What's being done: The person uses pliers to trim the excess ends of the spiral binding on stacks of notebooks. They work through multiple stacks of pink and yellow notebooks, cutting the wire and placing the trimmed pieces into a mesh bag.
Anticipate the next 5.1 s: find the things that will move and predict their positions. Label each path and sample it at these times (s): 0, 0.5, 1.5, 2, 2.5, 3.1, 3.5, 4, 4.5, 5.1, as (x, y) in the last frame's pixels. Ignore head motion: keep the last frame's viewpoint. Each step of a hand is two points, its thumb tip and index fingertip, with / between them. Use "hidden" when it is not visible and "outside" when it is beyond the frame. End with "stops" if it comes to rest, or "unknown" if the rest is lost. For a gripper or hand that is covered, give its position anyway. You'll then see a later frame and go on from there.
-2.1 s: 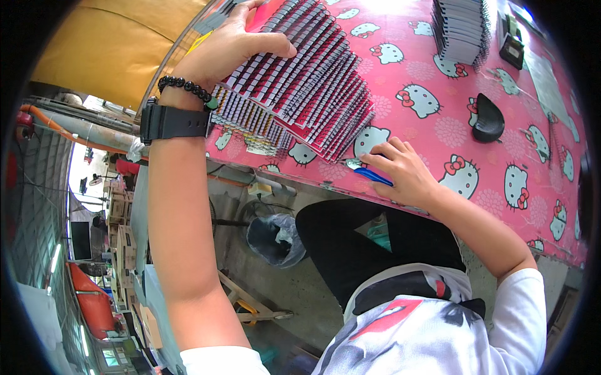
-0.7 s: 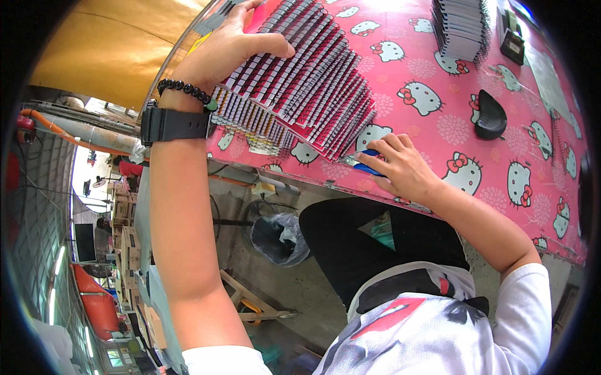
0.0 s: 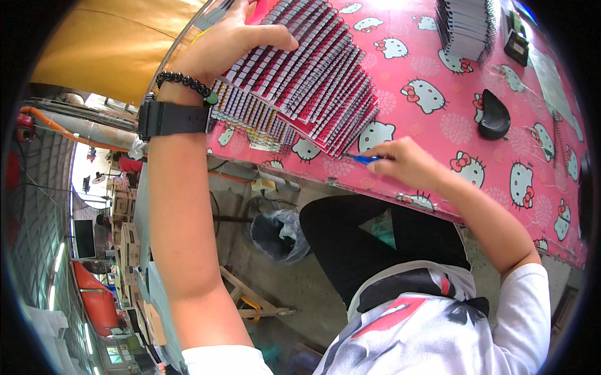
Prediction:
blue-handled cutting pliers: (364, 159) (362, 171) (359, 165) (344, 155) (358, 164) (387, 142) (449, 122) stops
stack of pink spiral notebooks: (305, 75) (305, 75) (305, 75) (305, 75) (305, 75) (305, 75) (300, 82) (309, 76) (330, 68) (363, 58)
left hand: (290, 37)/(268, 4) (293, 34)/outside (280, 31)/(270, 2) (282, 34)/(263, 2) (283, 31)/outside (164, 49)/(156, 33) (289, 141)/(296, 123) (290, 127)/(302, 111) (299, 138)/(314, 126) (346, 143)/(306, 128)
right hand: (376, 169)/(368, 160) (372, 186)/(362, 161) (369, 177)/(358, 154) (355, 162)/(366, 163) (365, 177)/(364, 156) (395, 156)/(396, 132) (390, 127)/(374, 86) (371, 122)/(366, 97) (382, 82)/(371, 91) (405, 63)/(396, 71)

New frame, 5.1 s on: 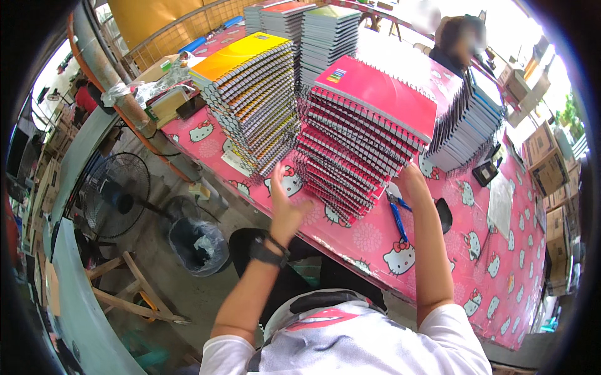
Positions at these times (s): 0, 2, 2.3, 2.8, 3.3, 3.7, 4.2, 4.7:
blue-handled cutting pliers: (397, 210) (437, 189) (375, 179) (355, 168) (348, 173) (350, 177) (352, 181) (347, 183)
stack of pink spiral notebooks: (364, 136) (340, 131) stops
bunch of black spiral wire offcuts: hidden hidden hidden hidden hidden hidden (314, 176) (299, 181)
left hand: (316, 198)/(285, 168) (191, 258)/(212, 180) (345, 181)/(318, 159) (337, 166)/(323, 158) (333, 171)/(316, 166) (331, 172)/(312, 166) (338, 182)/(316, 171) (326, 185)/(309, 175)
right hand: (393, 154)/(381, 156) (441, 202)/(426, 184) (383, 206)/(398, 180) (370, 200)/(387, 173) (366, 206)/(380, 179) (367, 207)/(382, 184) (369, 209)/(383, 184) (364, 208)/(383, 185)

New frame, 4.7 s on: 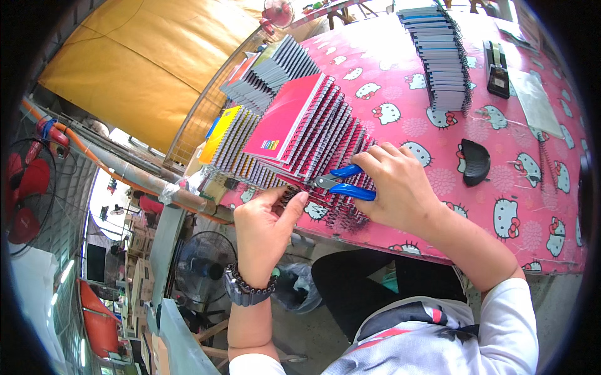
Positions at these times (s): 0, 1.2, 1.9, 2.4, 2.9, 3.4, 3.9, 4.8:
blue-handled cutting pliers: (342, 182) (348, 190) (355, 195) (360, 202) (358, 203) (366, 198) (371, 200) (362, 215)
bunch of black spiral wire offcuts: (284, 201) (285, 202) (304, 211) (307, 211) (302, 208) (314, 215) (317, 219) (313, 224)
left hand: (303, 194)/(295, 193) (297, 196)/(301, 202) (320, 204)/(315, 204) (321, 205)/(315, 211) (315, 206)/(307, 209) (328, 210)/(322, 209) (330, 213)/(321, 213) (329, 219)/(324, 223)
right hand: (361, 195)/(363, 167) (370, 205)/(369, 174) (371, 209)/(377, 186) (373, 217)/(376, 188) (371, 216)/(377, 192) (378, 207)/(382, 184) (381, 212)/(384, 185) (378, 228)/(382, 207)

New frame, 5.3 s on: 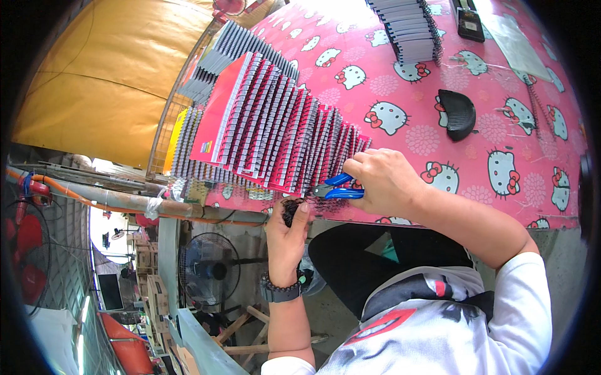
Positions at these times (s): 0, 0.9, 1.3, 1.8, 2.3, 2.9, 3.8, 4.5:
blue-handled cutting pliers: (338, 187) (349, 178) (356, 178) (359, 181) (359, 181) (433, 135) (429, 142) (429, 142)
bunch of black spiral wire offcuts: (291, 211) (306, 205) (313, 205) (309, 215) (319, 208) (240, 285) hidden hidden
left hand: (305, 202)/(305, 204) (321, 193)/(316, 196) (330, 193)/(318, 190) (324, 203)/(311, 203) (329, 201)/(317, 195) (242, 274)/(239, 280) (425, 303)/(429, 291) (447, 305)/(455, 291)
right hand: (353, 198)/(354, 173) (367, 191)/(363, 165) (370, 188)/(373, 165) (375, 190)/(365, 163) (378, 191)/(376, 169) (439, 142)/(434, 113) (469, 311)/(467, 296) (479, 308)/(465, 313)

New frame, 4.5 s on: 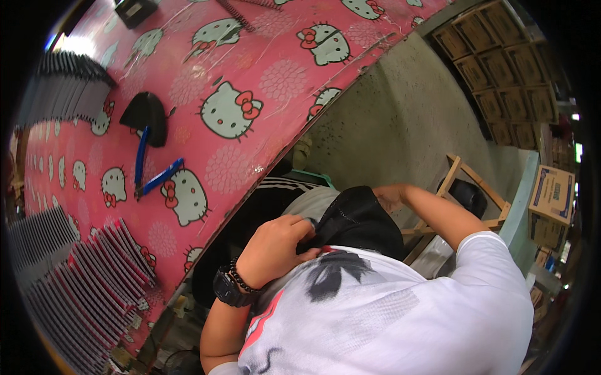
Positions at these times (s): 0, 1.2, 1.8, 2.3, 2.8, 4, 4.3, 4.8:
left hand: (315, 252)/(307, 237) (246, 292)/(240, 279) (249, 290)/(243, 277) (263, 278)/(256, 267) (262, 281)/(254, 269) (318, 234)/(298, 190) (319, 235)/(298, 194) (315, 232)/(298, 198)
right hand: (362, 194)/(356, 208) (355, 207)/(329, 195) (350, 217)/(317, 185) (334, 205)/(297, 176) (337, 194)/(316, 183) (321, 208)/(313, 199) (314, 199)/(312, 201) (309, 201)/(311, 203)

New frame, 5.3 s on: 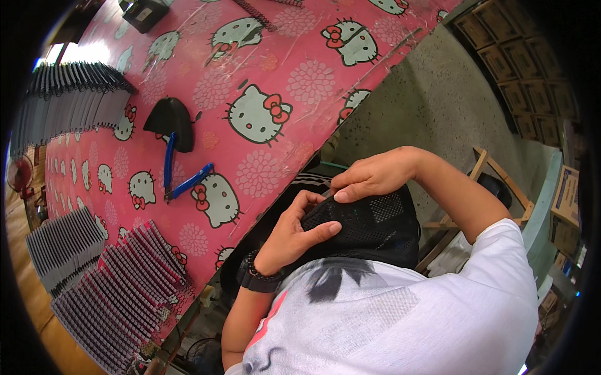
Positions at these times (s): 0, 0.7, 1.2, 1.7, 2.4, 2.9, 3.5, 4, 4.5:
blue-handled cutting pliers: (178, 175) (178, 175) (184, 177) (178, 213) (183, 260) (186, 255) stops
left hand: (337, 225)/(326, 203) (289, 269)/(270, 230) (179, 323)/(176, 324) (183, 287)/(176, 295) stops
right hand: (338, 204)/(338, 201) (385, 180)/(371, 165) (215, 183)/(170, 166) (194, 224)/(176, 216) (196, 253)/(169, 250) (198, 251)/(174, 247) (202, 250)/(177, 245) (204, 254)/(183, 247) (200, 252)/(181, 247)

